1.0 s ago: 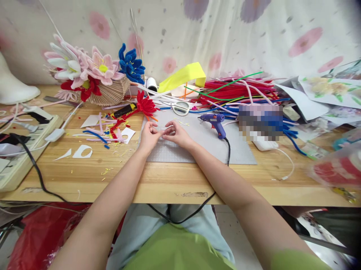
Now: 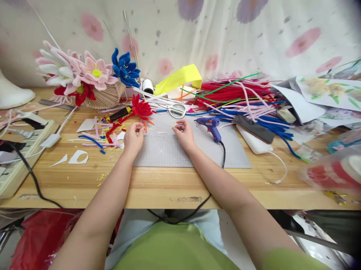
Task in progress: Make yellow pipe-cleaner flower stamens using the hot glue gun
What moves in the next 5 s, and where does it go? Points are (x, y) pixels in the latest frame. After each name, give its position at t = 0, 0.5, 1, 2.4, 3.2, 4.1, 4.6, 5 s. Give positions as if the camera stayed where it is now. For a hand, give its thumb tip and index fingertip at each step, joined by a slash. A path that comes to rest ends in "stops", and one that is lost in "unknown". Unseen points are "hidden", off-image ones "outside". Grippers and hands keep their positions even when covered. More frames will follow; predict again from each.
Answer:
small bunch of yellow-tipped stamens: (173, 127) (174, 127) (173, 127) (170, 128) (168, 130) (159, 132) (150, 127) (151, 127)
left hand: (145, 129)/(145, 125) (150, 130)/(152, 124) (128, 127)/(125, 129) (119, 118)/(117, 116) (171, 137)/(169, 127) (161, 132)/(160, 132) (149, 128)/(150, 129) (151, 128)/(152, 127)
right hand: (173, 128)/(177, 123) (175, 127)/(178, 123) (173, 128)/(174, 125) (170, 128)/(169, 128) (167, 131)/(168, 131) (176, 122)/(178, 124) (184, 129)/(179, 120) (185, 127)/(180, 121)

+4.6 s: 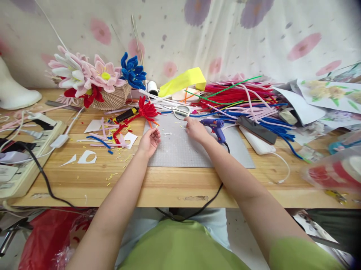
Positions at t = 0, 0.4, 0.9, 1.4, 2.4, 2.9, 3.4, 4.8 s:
small bunch of yellow-tipped stamens: (157, 128) (158, 128) (158, 128) (168, 134) (169, 135) (170, 135) (170, 135) (164, 130)
left hand: (155, 129)/(157, 130) (157, 128)/(158, 128) (158, 128)/(159, 128) (169, 132)/(168, 133) (172, 135)/(170, 136) (172, 135)/(170, 136) (174, 138)/(171, 138) (164, 131)/(164, 131)
right hand: (189, 129)/(183, 121) (190, 128)/(184, 122) (191, 126)/(188, 118) (174, 139)/(171, 133) (171, 135)/(170, 127) (172, 134)/(170, 128) (170, 135)/(167, 130) (165, 127)/(168, 120)

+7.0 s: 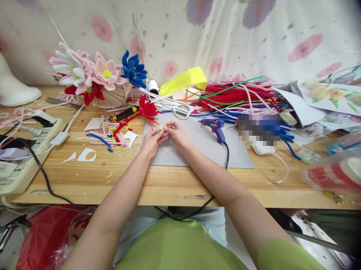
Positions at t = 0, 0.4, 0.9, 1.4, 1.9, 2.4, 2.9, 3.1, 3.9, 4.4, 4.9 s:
small bunch of yellow-tipped stamens: (162, 129) (163, 130) (162, 132) (164, 131) (163, 130) (162, 130) (162, 130) (163, 131) (151, 125) (156, 127) (163, 129)
left hand: (164, 130)/(163, 131) (167, 132)/(165, 132) (169, 132)/(165, 134) (168, 132)/(168, 133) (168, 131)/(165, 132) (167, 130)/(164, 132) (166, 130)/(163, 131) (167, 131)/(165, 133) (156, 124)/(154, 126) (161, 127)/(159, 128) (166, 131)/(165, 131)
right hand: (163, 127)/(168, 125) (163, 128)/(167, 123) (160, 131)/(165, 124) (163, 128)/(168, 123) (166, 127)/(167, 128) (168, 129)/(167, 131) (164, 133)/(163, 135) (167, 133)/(166, 135) (178, 121)/(173, 117) (170, 122)/(173, 115) (165, 130)/(168, 124)

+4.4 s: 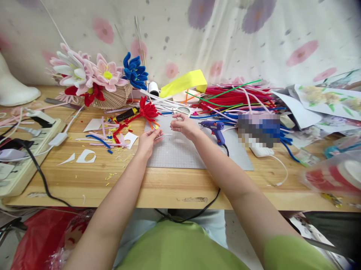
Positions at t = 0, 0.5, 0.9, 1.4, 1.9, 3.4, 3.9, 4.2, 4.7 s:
small bunch of yellow-tipped stamens: (156, 128) (163, 131) (163, 132) (163, 133) (164, 133) (164, 133) (166, 134) stops
left hand: (161, 128)/(160, 130) (166, 133)/(166, 133) (168, 134)/(166, 134) (169, 134)/(167, 136) (166, 130)/(168, 130) (163, 133)/(166, 131) (169, 134)/(167, 135) (165, 133)/(169, 134) (169, 136)/(169, 137)
right hand: (171, 123)/(174, 117) (165, 131)/(168, 126) (165, 131)/(168, 126) (160, 134)/(164, 127) (165, 129)/(167, 126) (165, 131)/(165, 121) (165, 131)/(166, 125) (165, 132)/(166, 124) (166, 134)/(164, 126)

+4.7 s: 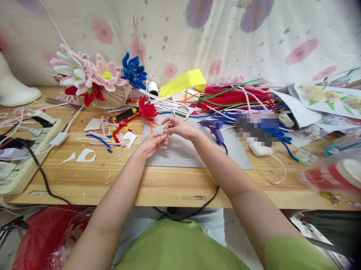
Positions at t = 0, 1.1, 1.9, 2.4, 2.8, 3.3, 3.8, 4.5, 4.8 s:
white-handled scissors: (177, 110) hidden (157, 132) (146, 135) (145, 134) (166, 121) (174, 110) stops
small bunch of yellow-tipped stamens: (165, 134) (157, 130) (139, 126) (125, 130) (125, 129) (133, 130) (151, 129) (159, 127) (159, 127)
left hand: (168, 135)/(168, 136) (160, 132)/(157, 134) (142, 128)/(142, 129) (132, 133)/(133, 133) (132, 132)/(131, 132) (140, 130)/(138, 132) (158, 132)/(154, 134) (160, 128)/(160, 129) (159, 129)/(160, 128)

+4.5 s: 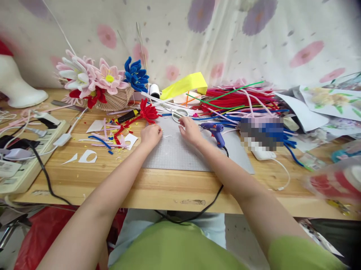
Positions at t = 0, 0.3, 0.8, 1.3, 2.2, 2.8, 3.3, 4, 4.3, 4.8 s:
left hand: (161, 131)/(161, 132) (160, 131)/(161, 130) (158, 130)/(159, 127) (158, 133)/(160, 127) (159, 128)/(165, 120) (149, 124)/(148, 117) unknown
right hand: (181, 126)/(177, 122) (185, 134)/(182, 131) (185, 134)/(182, 131) (186, 133)/(183, 130) (186, 134)/(184, 131) (188, 133)/(185, 129) (188, 132)/(186, 130) stops

